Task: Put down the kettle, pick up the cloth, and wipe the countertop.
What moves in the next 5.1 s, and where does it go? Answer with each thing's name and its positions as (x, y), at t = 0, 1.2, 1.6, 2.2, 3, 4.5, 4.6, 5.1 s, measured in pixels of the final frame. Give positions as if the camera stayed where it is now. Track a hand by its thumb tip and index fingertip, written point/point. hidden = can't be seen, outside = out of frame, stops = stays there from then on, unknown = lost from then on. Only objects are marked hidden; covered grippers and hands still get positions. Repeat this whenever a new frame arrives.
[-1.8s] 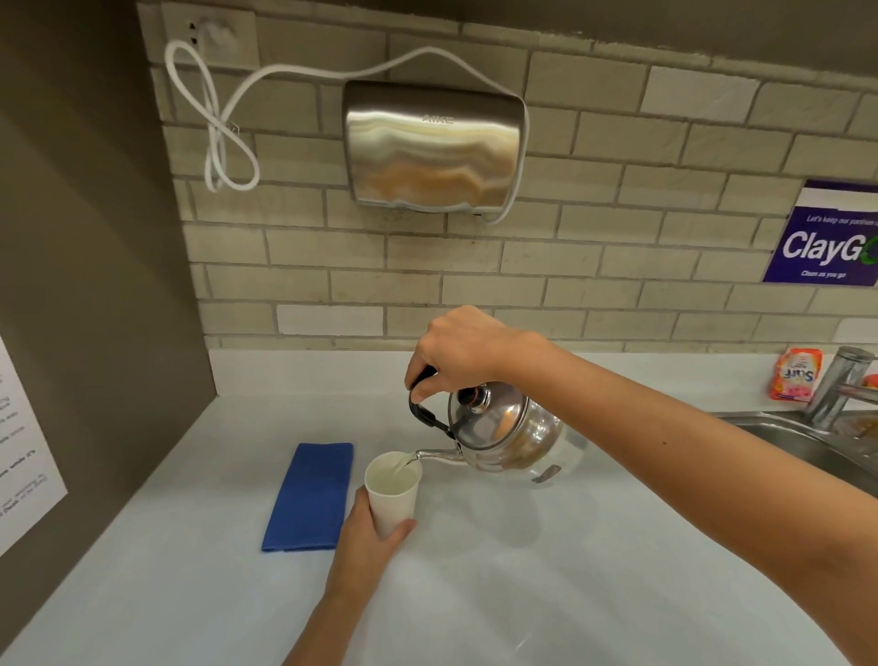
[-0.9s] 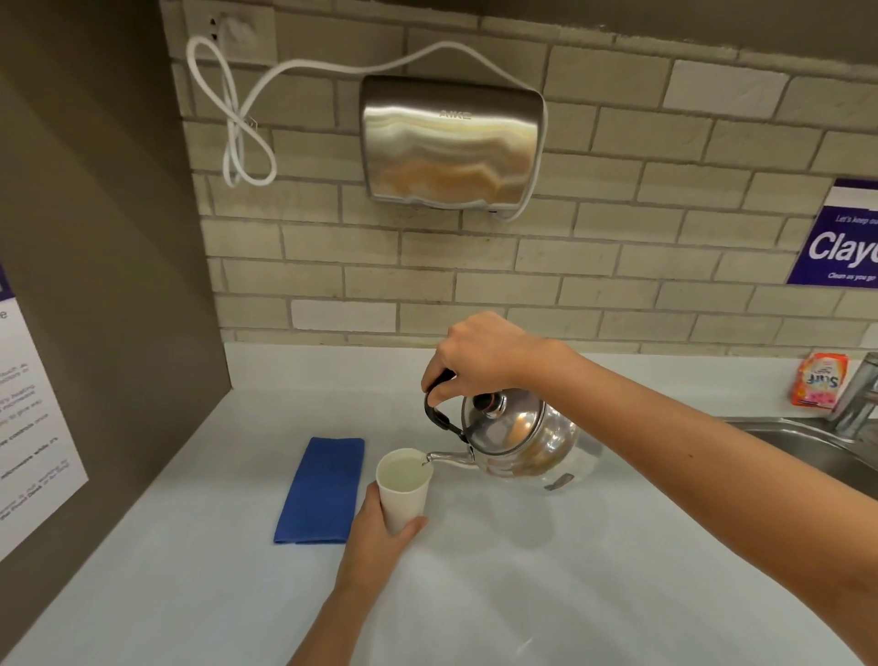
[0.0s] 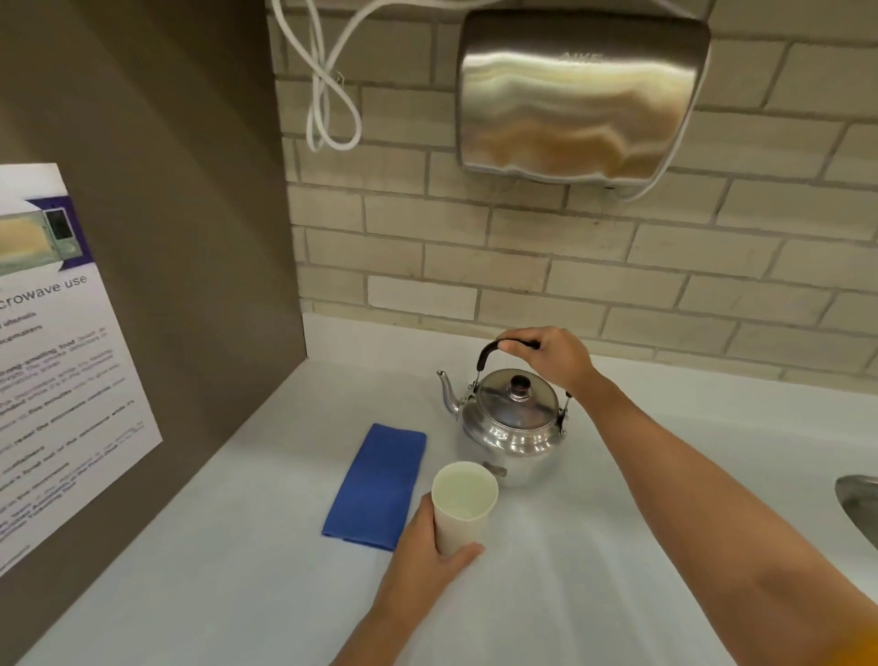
folded blue cloth: (376, 485) (384, 481) (313, 555) outside (622, 532) outside outside (327, 659)
left hand: (487, 547)/(452, 490) (399, 467)/(403, 438) (328, 533)/(332, 491) outside/(400, 614) (650, 520)/(619, 482) outside/(475, 609) outside/(454, 616) (354, 637)/(325, 586)
right hand: (498, 344)/(494, 343) (563, 564)/(560, 529) (571, 564)/(568, 530) (676, 616)/(662, 568) (741, 587)/(734, 539) (606, 592)/(590, 550) (589, 606)/(572, 563) (582, 606)/(567, 568)

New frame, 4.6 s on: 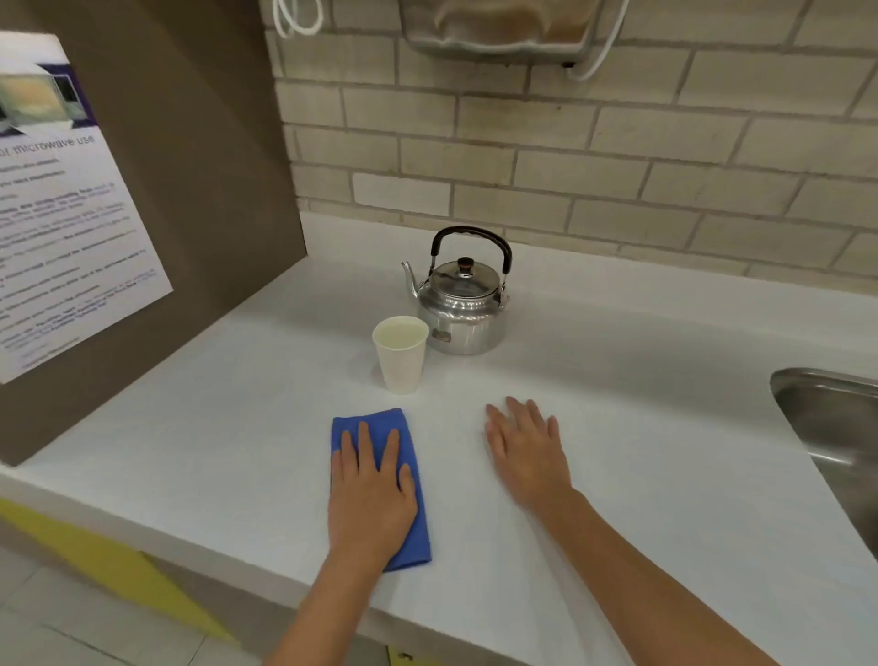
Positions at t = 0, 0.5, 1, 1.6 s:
folded blue cloth: (379, 488) (291, 450) (272, 401) (348, 358)
left hand: (398, 460)/(381, 419) (307, 427)/(290, 396) (290, 382)/(282, 355) (366, 347)/(372, 323)
right hand: (493, 425)/(491, 401) (487, 424)/(487, 405) (483, 388)/(489, 374) (485, 363)/(498, 351)

